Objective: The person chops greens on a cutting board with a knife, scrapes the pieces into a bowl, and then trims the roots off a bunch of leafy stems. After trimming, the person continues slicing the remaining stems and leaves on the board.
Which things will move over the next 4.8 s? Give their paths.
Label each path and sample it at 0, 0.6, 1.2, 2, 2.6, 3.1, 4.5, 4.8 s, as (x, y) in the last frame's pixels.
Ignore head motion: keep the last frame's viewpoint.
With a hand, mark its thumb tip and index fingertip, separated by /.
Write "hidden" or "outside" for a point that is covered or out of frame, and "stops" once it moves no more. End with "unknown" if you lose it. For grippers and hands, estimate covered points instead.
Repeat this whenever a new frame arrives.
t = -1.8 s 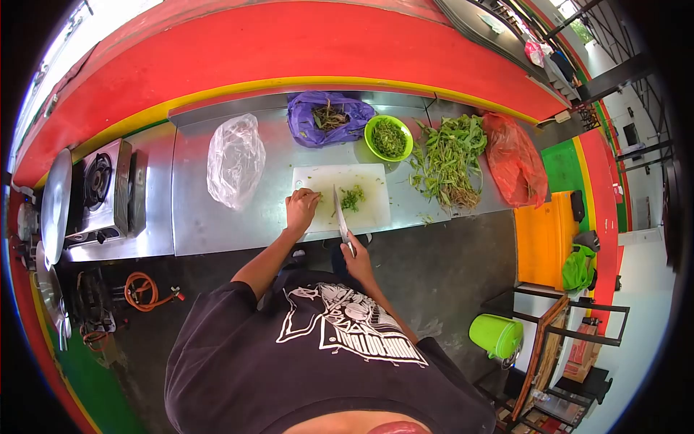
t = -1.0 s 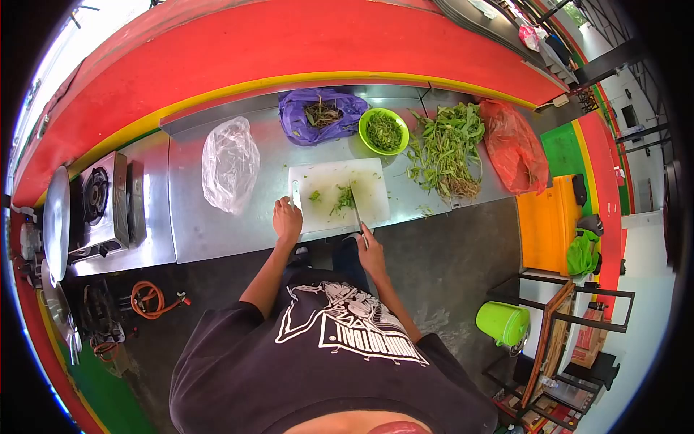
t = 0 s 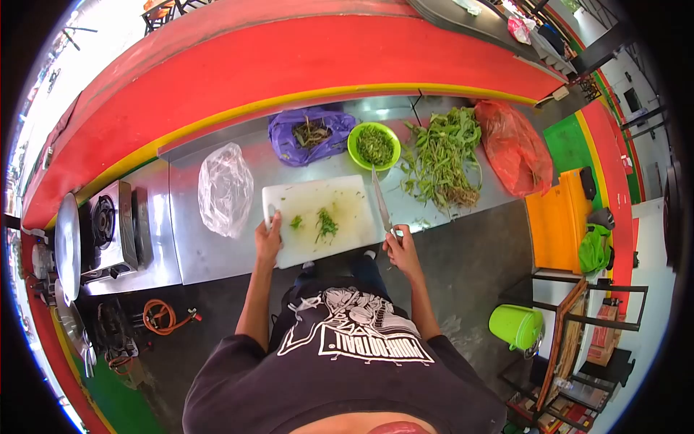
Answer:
kitchen knife: (383, 206) (380, 188) (392, 157) (386, 159) (383, 156) (377, 162) (384, 179) (392, 159)
white cutting board: (322, 220) (348, 164) (364, 154) (377, 148) (377, 157) (383, 165) (366, 153) (363, 151)
chopped greens: (325, 224) (353, 165) (384, 136) hidden hidden hidden hidden hidden
left hand: (278, 210)/(283, 220) (307, 163)/(307, 173) (327, 152)/(324, 166) (342, 143)/(339, 156) (337, 158)/(340, 171) (347, 161)/(347, 170) (329, 158)/(331, 166) (327, 162)/(331, 166)
right hand: (387, 232)/(391, 228) (407, 203)/(400, 195) (416, 172)/(408, 168) (406, 173)/(400, 171) (409, 170)/(399, 170) (399, 179)/(392, 175) (411, 187)/(400, 182) (413, 174)/(404, 171)

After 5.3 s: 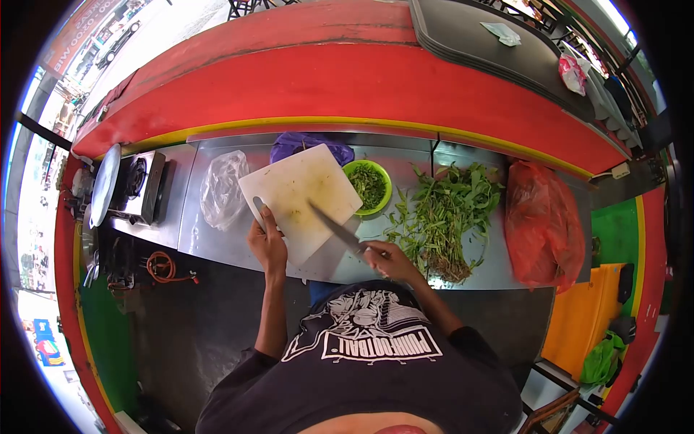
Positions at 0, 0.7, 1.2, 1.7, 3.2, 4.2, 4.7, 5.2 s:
kitchen knife: (342, 231) (375, 202) (335, 218) (314, 224) (408, 221) (442, 240) (427, 226) (485, 223)
white cutting board: (300, 203) (299, 220) (297, 234) (301, 231) (313, 247) (318, 241) stops
left hand: (264, 204)/(279, 212) (254, 220)/(268, 226) (253, 232)/(267, 240) (261, 224)/(273, 232) (270, 233)/(274, 244) (411, 257)/(420, 250) (403, 255)/(409, 245) (405, 250)/(410, 244)
right hand: (367, 251)/(361, 244) (384, 222)/(385, 215) (351, 238)/(349, 228) (334, 244)/(332, 234) (404, 245)/(406, 248) (428, 259)/(430, 262) (421, 250)/(426, 254) (464, 247)/(463, 252)

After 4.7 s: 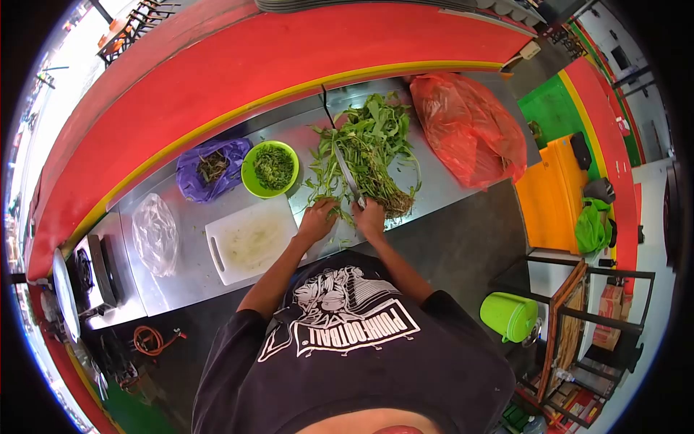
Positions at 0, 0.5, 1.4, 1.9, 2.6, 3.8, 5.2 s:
kitchen knife: (348, 176) (398, 144) (427, 132) (427, 158) (352, 191) (275, 260) (276, 242)
long leafy green stem: hidden hidden (378, 162) (291, 55) (191, 238) (212, 248) (207, 253)
brown root end: hidden hidden hidden (205, 59) (247, 190) (264, 222) (252, 215)
left hand: (336, 213)/(338, 202) (333, 208)/(336, 199) (384, 157)/(395, 142) (288, 42)/(300, 35) (221, 214)/(223, 206) (250, 236)/(255, 230) (251, 240)/(249, 232)
right hand: (353, 201)/(360, 203) (387, 177)/(389, 182) (400, 169)/(402, 174) (410, 187)/(406, 191) (354, 220)/(361, 224) (287, 283)/(283, 265) (283, 266)/(284, 248)

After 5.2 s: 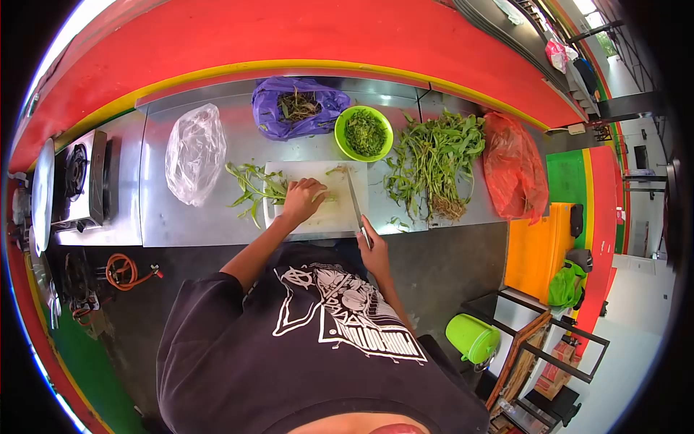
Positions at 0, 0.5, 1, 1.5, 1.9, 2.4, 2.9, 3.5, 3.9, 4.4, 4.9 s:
kitchen knife: (357, 206) (354, 203) (348, 202) (355, 200) (358, 209) (382, 233) (365, 234) (368, 210) (357, 201) (353, 194) (347, 193)
long leafy green stem: (276, 193) (278, 193) (278, 193) (274, 182) (273, 179) (277, 182) (229, 196) (321, 161) (328, 159) stops
wilted leafy sprig: hidden hidden hidden hidden hidden (276, 191) (276, 191) (276, 191) (273, 184) (273, 181) (288, 105)
brown root end: (337, 170) (335, 169) (298, 145) hidden hidden hidden hidden hidden hidden hidden hidden
left hand: (327, 195)/(326, 187) (325, 168)/(326, 166) (306, 147)/(304, 145) (325, 202)/(317, 203) (313, 210)/(304, 204) (306, 218)/(303, 219) (284, 237)/(282, 232) (327, 216)/(321, 209) (286, 187)/(265, 177) (275, 183)/(272, 178) (275, 99)/(279, 100)
right hand: (358, 232)/(362, 215) (356, 232)/(362, 213) (352, 231)/(357, 214) (358, 226)/(364, 208) (370, 234)/(370, 217) (391, 254)/(390, 237) (379, 256)/(375, 239) (376, 237)/(375, 223) (364, 227)/(365, 216) (354, 219)/(359, 206) (347, 215)/(353, 201)

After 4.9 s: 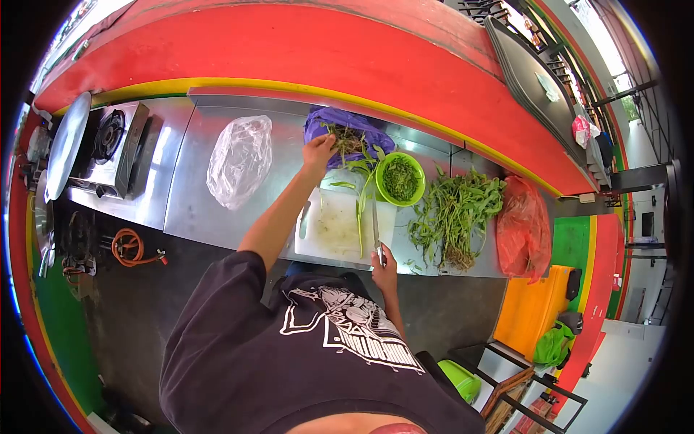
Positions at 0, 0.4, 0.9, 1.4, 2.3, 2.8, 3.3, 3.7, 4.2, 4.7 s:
kitchen knife: (376, 230) (383, 237) (377, 232) (377, 233) (376, 237) (372, 241) (386, 245) (388, 261) (395, 264) (386, 267)
left hand: (332, 130)/(334, 131) (326, 194)/(319, 182) (314, 198)/(315, 192) (329, 180)/(326, 179) (339, 156)/(339, 154) (347, 142)/(357, 133) (373, 231)/(359, 222) (360, 238)/(354, 238) (353, 246)/(349, 242) (358, 250)/(355, 245)
right hand: (373, 250)/(379, 239) (377, 260)/(383, 251) (373, 254)/(380, 243) (373, 254)/(380, 242) (372, 258)/(377, 248) (372, 264)/(379, 253) (387, 267)/(392, 256) (391, 285)/(396, 273) (394, 292)/(394, 278) (386, 292)/(386, 284)

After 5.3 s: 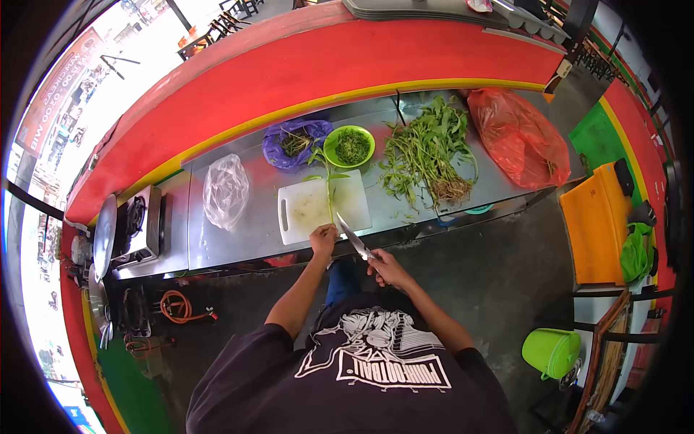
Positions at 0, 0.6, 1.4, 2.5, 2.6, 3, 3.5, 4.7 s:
kitchen knife: (356, 241) (352, 238) (352, 233) (349, 238) (348, 238) (339, 239) (328, 245) (323, 241)
left hand: (334, 221)/(334, 223) (332, 224)/(332, 224) (332, 224)/(332, 224) (334, 225)/(333, 224) (334, 225)/(335, 225) (327, 224)/(326, 225) (319, 235)/(314, 233) (317, 231)/(317, 235)
right hand: (368, 257)/(366, 254) (365, 247)/(361, 248) (365, 243)/(362, 244) (361, 247)/(358, 248) (360, 247)/(357, 247) (343, 253)/(345, 246) (332, 265)/(333, 260) (328, 258)/(327, 252)

